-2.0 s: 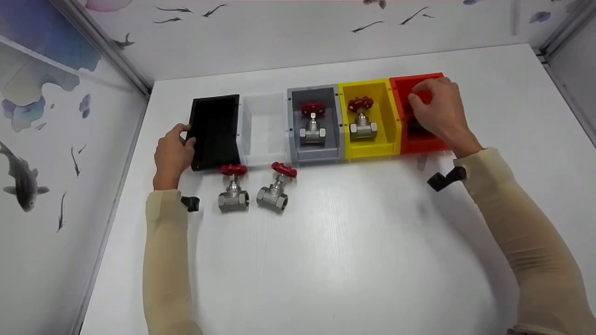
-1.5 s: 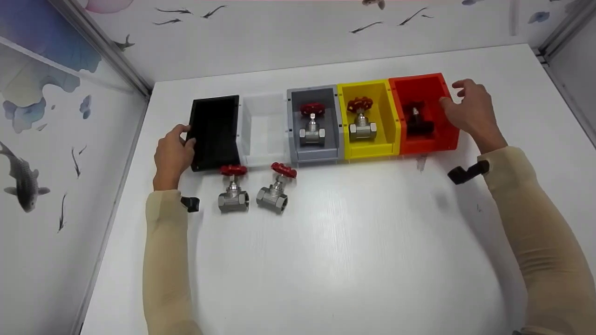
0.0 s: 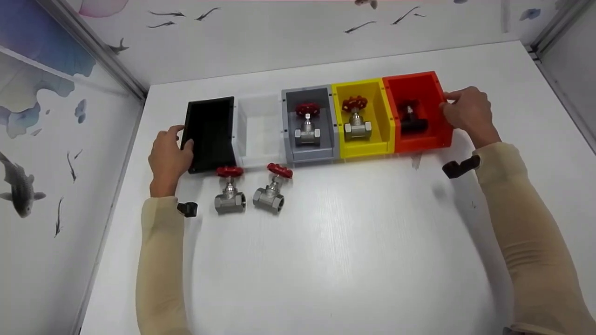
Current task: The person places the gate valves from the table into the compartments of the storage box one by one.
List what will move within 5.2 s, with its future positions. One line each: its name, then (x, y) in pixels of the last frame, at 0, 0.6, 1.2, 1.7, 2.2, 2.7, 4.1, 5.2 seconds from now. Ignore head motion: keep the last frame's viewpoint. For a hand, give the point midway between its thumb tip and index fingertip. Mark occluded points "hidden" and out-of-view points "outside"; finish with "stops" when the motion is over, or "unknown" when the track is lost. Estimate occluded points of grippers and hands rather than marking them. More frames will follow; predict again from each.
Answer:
silver gate valve with red handwheel: (274, 188) (274, 188) (274, 188) (274, 188) (274, 188) (274, 187) (273, 183) (265, 154)
left hand: (194, 135) (227, 143) (254, 162) (267, 171) (276, 178) (281, 184) (282, 179) (273, 150)

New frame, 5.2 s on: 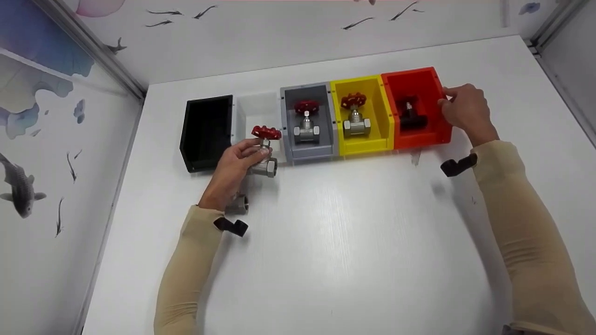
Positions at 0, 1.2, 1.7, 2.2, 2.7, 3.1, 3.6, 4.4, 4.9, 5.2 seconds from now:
silver gate valve with red handwheel: (264, 152) (261, 119) (260, 116) (261, 119) (264, 123) stops
left hand: (272, 148) (267, 115) (265, 111) (268, 114) (270, 118) (270, 119) (271, 121) stops

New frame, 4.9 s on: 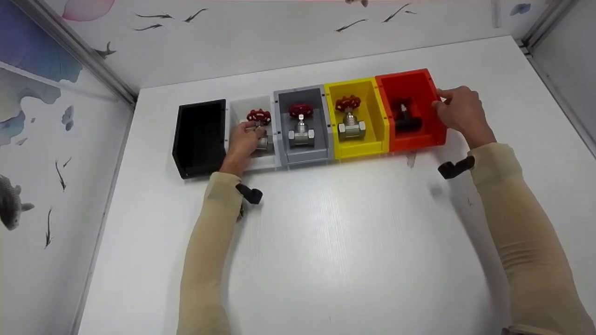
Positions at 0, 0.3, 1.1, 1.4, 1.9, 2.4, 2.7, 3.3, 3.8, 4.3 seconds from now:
left hand: (266, 126) (265, 128) (265, 127) (265, 128) (265, 128) (266, 130) (261, 126) (254, 126) (235, 141) (220, 160)

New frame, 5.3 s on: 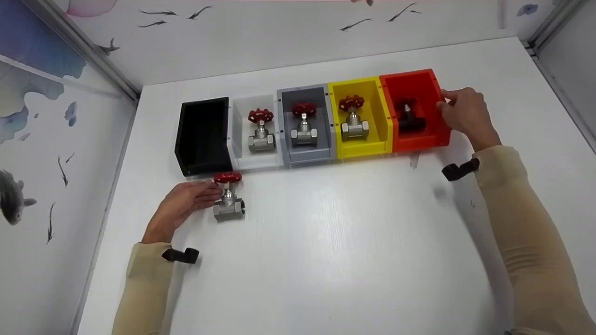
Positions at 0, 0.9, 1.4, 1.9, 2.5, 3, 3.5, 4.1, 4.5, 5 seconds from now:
silver gate valve with red handwheel: (229, 197) (230, 197) (230, 197) (229, 197) (227, 196) (228, 195) (222, 186) (218, 180) (211, 175) (203, 163)
left hand: (221, 185) (235, 189) (237, 187) (239, 187) (236, 185) (236, 184) (230, 174) (226, 173) (221, 169) (212, 157)

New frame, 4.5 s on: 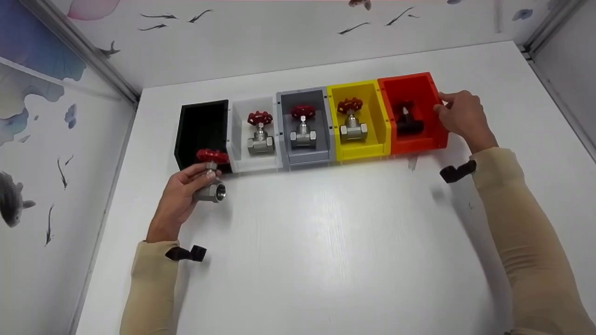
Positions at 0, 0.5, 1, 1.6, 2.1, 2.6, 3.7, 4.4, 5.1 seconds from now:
silver gate valve with red handwheel: (210, 177) (203, 165) (203, 154) (207, 143) (207, 140) (207, 137) stops
left hand: (221, 171) (211, 159) (213, 146) (215, 138) (215, 134) (216, 131) stops

